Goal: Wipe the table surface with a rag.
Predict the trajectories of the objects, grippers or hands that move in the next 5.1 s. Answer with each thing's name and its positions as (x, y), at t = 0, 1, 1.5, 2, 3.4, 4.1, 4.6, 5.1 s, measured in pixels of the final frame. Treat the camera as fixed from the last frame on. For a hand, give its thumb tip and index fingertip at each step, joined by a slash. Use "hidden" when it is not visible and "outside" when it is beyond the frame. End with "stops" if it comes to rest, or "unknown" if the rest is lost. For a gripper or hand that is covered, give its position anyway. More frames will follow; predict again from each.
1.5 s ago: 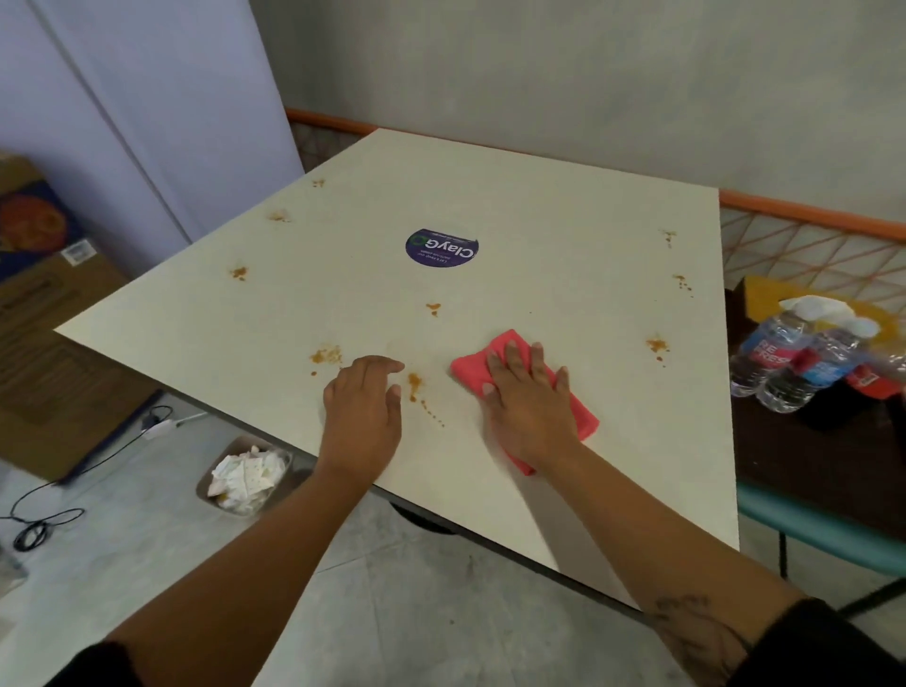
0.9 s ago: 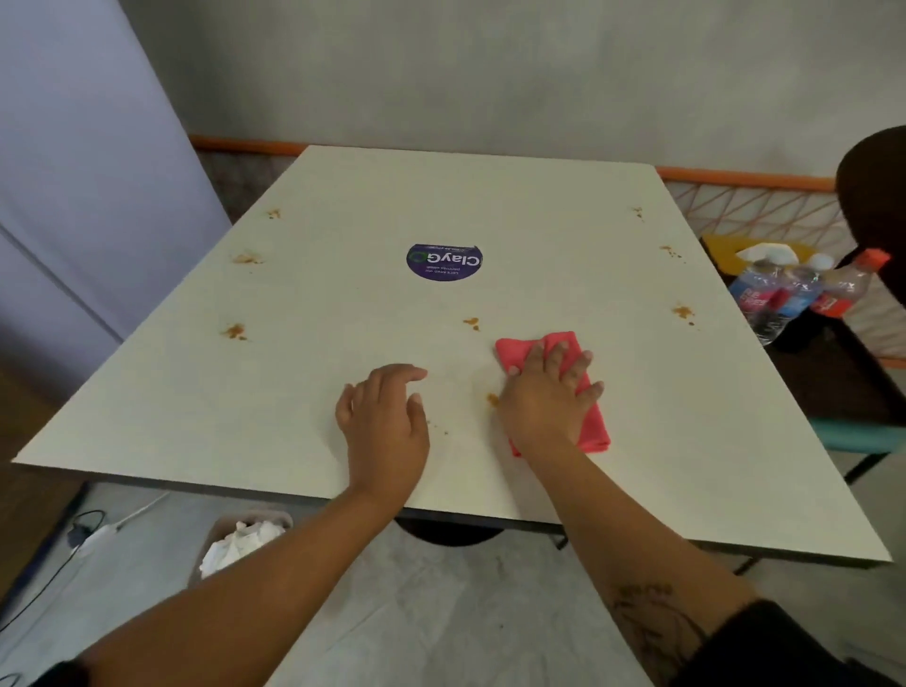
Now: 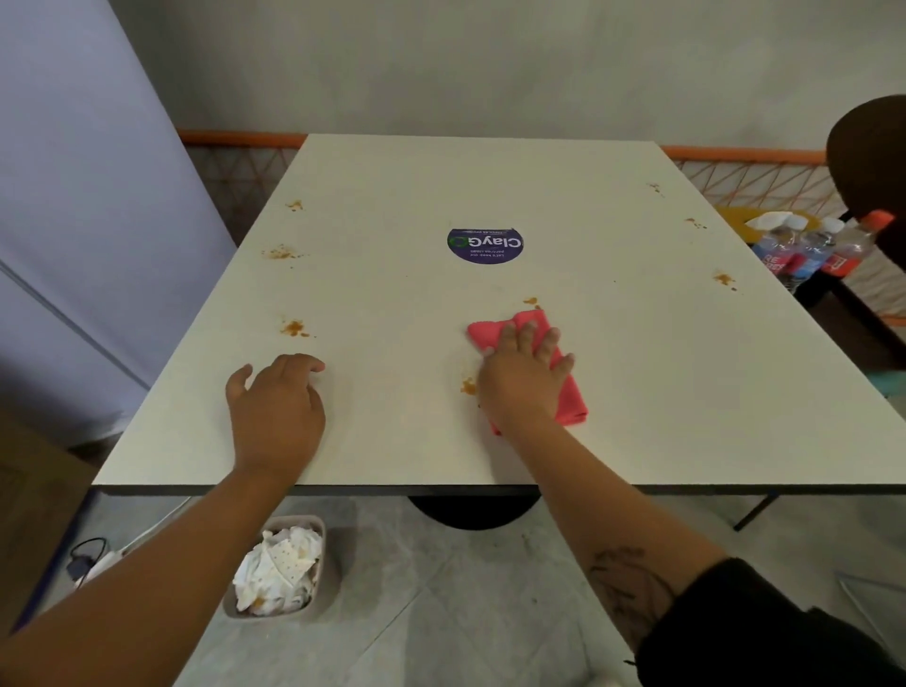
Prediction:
pink rag: (529, 370) (466, 382) (531, 376) (515, 366) (489, 305) (489, 384) (342, 318) (435, 328)
left hand: (300, 384)/(313, 372) (296, 395)/(309, 367) (292, 401)/(308, 367) (279, 391)/(298, 368) (292, 366)/(305, 349) (181, 328)/(192, 322) (188, 327)/(197, 328) (179, 331)/(199, 335)
right hand: (497, 347)/(517, 317) (434, 369)/(439, 331) (500, 358)/(541, 333) (487, 357)/(481, 317) (462, 294)/(475, 267) (454, 360)/(490, 338) (302, 303)/(333, 275) (409, 309)/(431, 289)

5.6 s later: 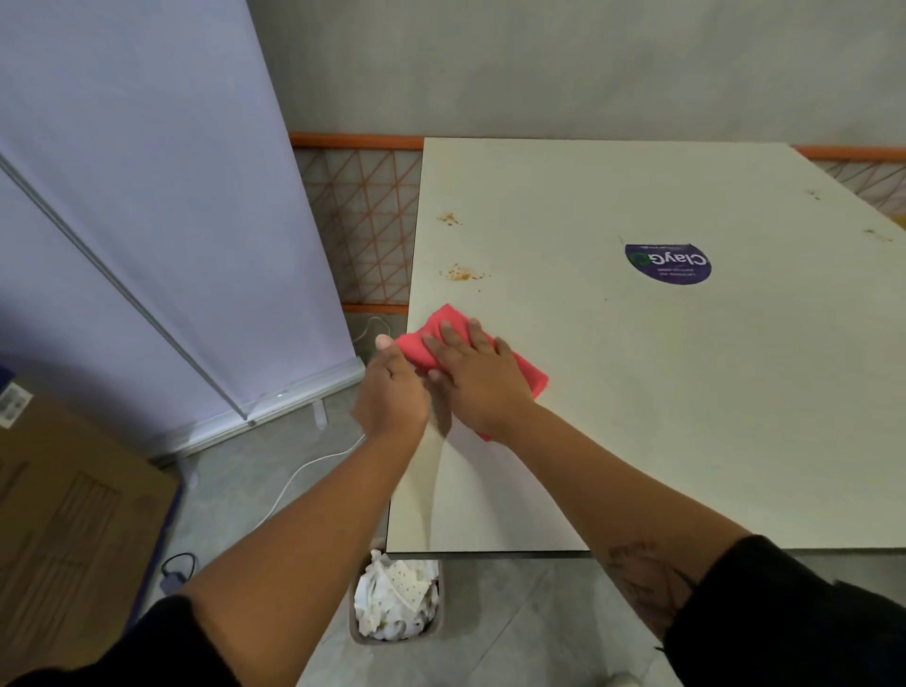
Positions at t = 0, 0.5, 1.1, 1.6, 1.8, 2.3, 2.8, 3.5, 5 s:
pink rag: (469, 365) (580, 320) (503, 390) (489, 273) (482, 319) (635, 381) (515, 396) (651, 310) (486, 272)
left hand: (375, 337)/(407, 350) (364, 338)/(404, 344) (364, 331)/(401, 340) (374, 328)/(412, 338) (372, 330)/(410, 340) (387, 328)/(414, 345) (382, 326)/(409, 350) (446, 345)/(419, 324) (446, 269)/(398, 256)
right hand: (433, 360)/(428, 325) (546, 305)/(558, 280) (478, 435)/(443, 390) (460, 272)/(448, 249) (449, 317)/(437, 290) (592, 383)/(588, 340) (468, 387)/(488, 343) (622, 293)/(639, 269) (462, 281)/(435, 269)

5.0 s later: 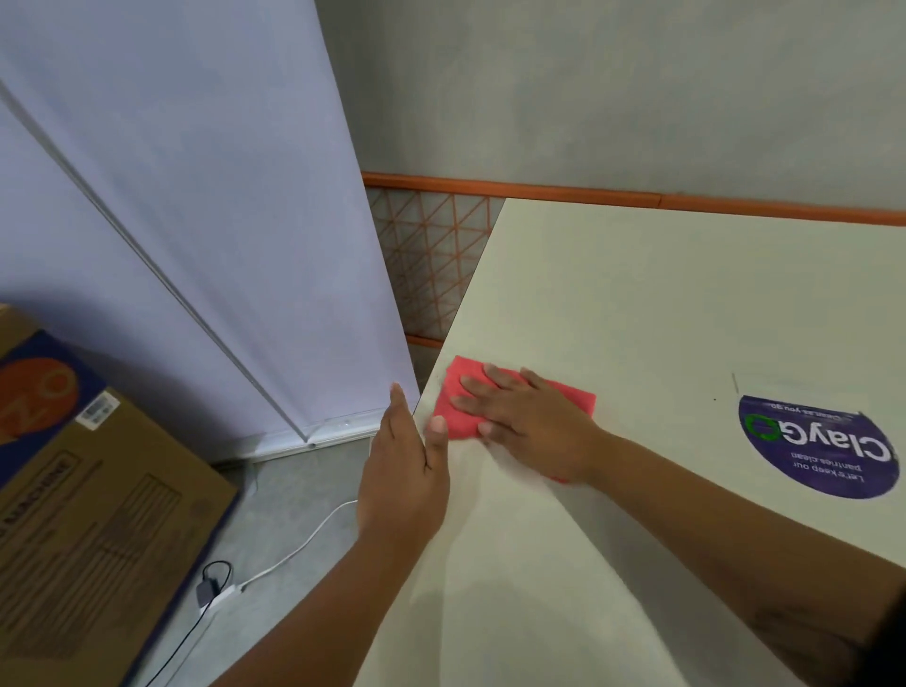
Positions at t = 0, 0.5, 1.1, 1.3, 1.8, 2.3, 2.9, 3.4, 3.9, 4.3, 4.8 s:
pink rag: (512, 408) (497, 332) (643, 357) (629, 355) (709, 528) (587, 398) outside (570, 459) (618, 343) (533, 367) outside
left hand: (438, 418)/(397, 375) (415, 418)/(388, 371) (428, 408)/(419, 417) (432, 407)/(417, 425) (441, 420)/(423, 421) (443, 419)/(413, 414) (445, 416)/(416, 413) (445, 416)/(417, 412) (428, 414)/(429, 417) (413, 409)/(424, 394) (457, 422)/(429, 392)
right hand: (475, 417)/(449, 390) (466, 329)/(452, 305) (606, 345)/(599, 314) (591, 343)/(594, 314) (655, 494)/(659, 444) (551, 389)/(561, 352) outside (533, 441)/(538, 395) (594, 332)/(586, 303) (501, 359)/(510, 323) (888, 622)/(893, 552)

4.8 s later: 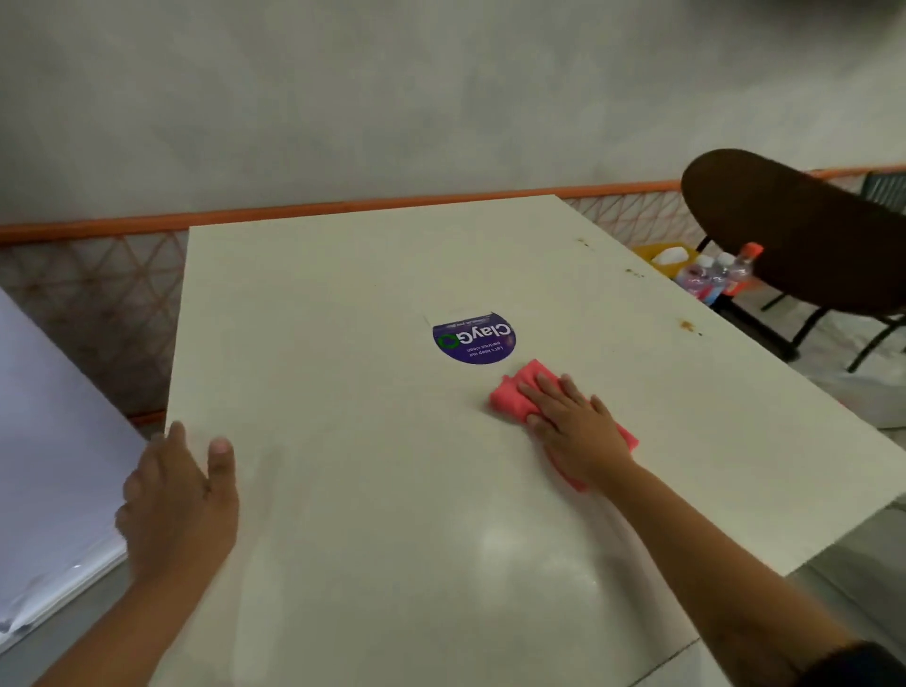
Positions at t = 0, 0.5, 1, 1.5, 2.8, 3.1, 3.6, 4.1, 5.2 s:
pink rag: (562, 421) (528, 386) (595, 378) (583, 345) (698, 343) (639, 339) (672, 308) (680, 332) (665, 303)
left hand: (215, 439)/(173, 431) (302, 463)/(269, 422) (539, 388)/(498, 373) (561, 392)/(526, 380) (562, 382)/(528, 360) (607, 341)/(572, 324) (663, 326)/(601, 316) (666, 325)/(597, 318) (673, 309)/(586, 308)
right hand: (529, 412)/(521, 377) (497, 371)/(505, 341) (568, 375)/(551, 348) (562, 339)/(552, 311) (668, 334)/(662, 309) (617, 339)/(601, 311) (653, 305)/(635, 283) (665, 339)/(637, 316) (648, 301)/(629, 281)

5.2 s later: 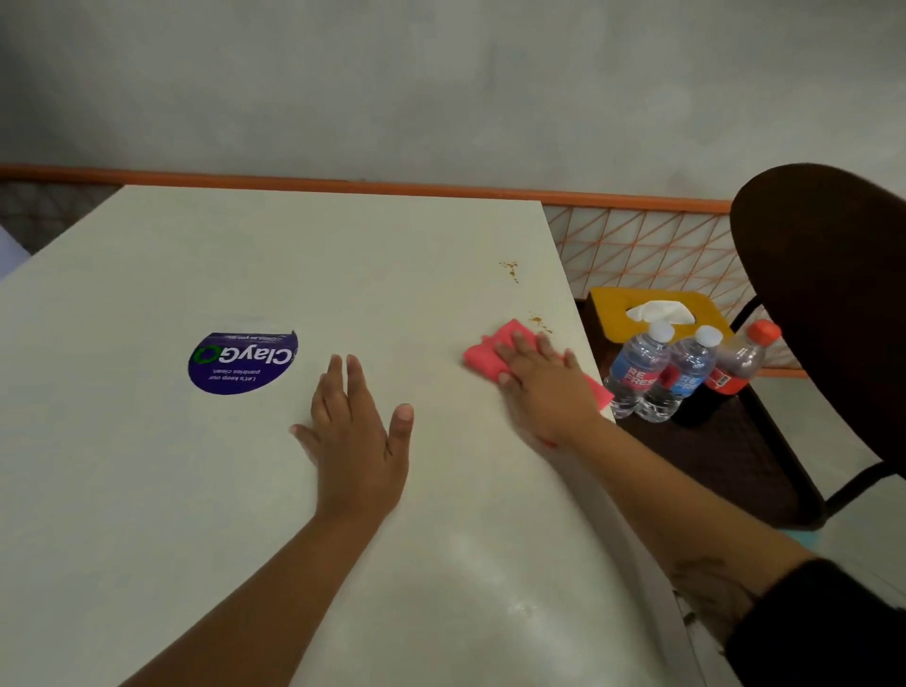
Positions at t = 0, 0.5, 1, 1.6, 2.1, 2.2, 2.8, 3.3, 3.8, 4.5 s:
pink rag: (537, 378) (396, 371) (370, 370) (381, 376) (346, 310) (367, 334) (362, 415) (405, 407) (227, 386) (326, 391)
left hand: (405, 398)/(352, 359) (375, 392)/(332, 356) (303, 362)/(288, 349) (305, 364)/(308, 390) (297, 353)/(298, 355) (298, 355)/(300, 356) (211, 335)/(237, 321) (158, 349)/(196, 352) (43, 348)/(93, 348) (92, 340)/(122, 370)
right hand: (502, 369)/(499, 334) (355, 375)/(347, 339) (333, 370)/(327, 339) (348, 362)/(357, 330) (315, 305)/(310, 281) (336, 328)/(332, 303) (319, 397)/(354, 360) (369, 392)/(387, 355) (186, 379)/(222, 342) (281, 371)/(315, 350)

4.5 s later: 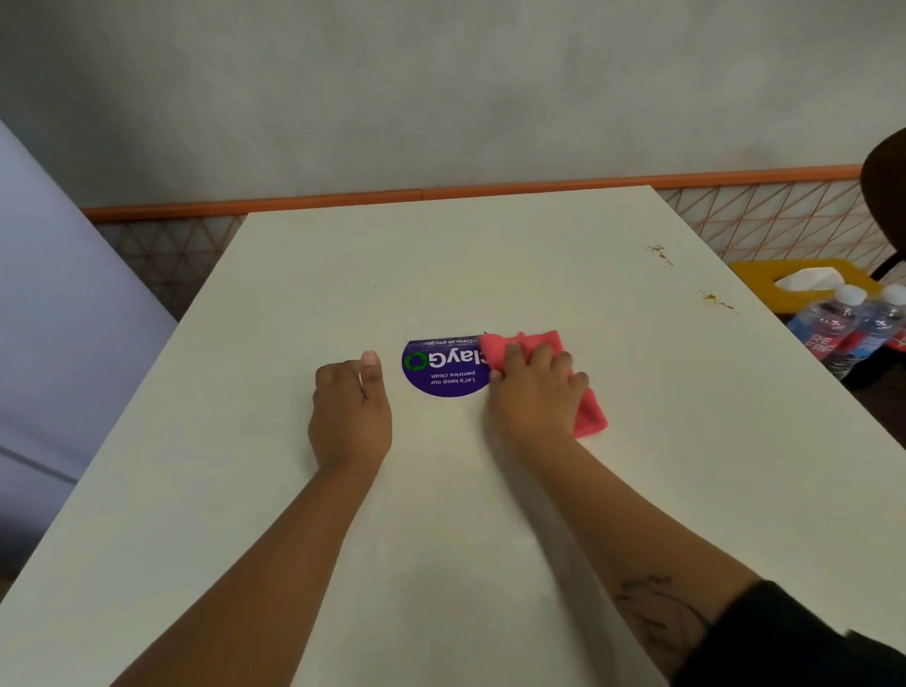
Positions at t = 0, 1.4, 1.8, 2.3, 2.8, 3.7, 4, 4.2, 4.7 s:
pink rag: (544, 384) (481, 419) (694, 391) (708, 439) (713, 342) (674, 295) (701, 346) (735, 318) (660, 319)
left hand: (358, 353)/(362, 382) (396, 362)/(389, 370) (514, 403)/(502, 372) (612, 387)/(595, 356) (631, 377)/(591, 346) (629, 364)/(578, 337) stops
right hand: (501, 369)/(518, 347) (440, 430)/(430, 391) (649, 372)/(671, 343) (660, 445)/(645, 392) (672, 337)/(671, 299) (642, 291)/(649, 261) (671, 352)/(658, 312) (700, 309)/(704, 276) (634, 322)/(618, 292)

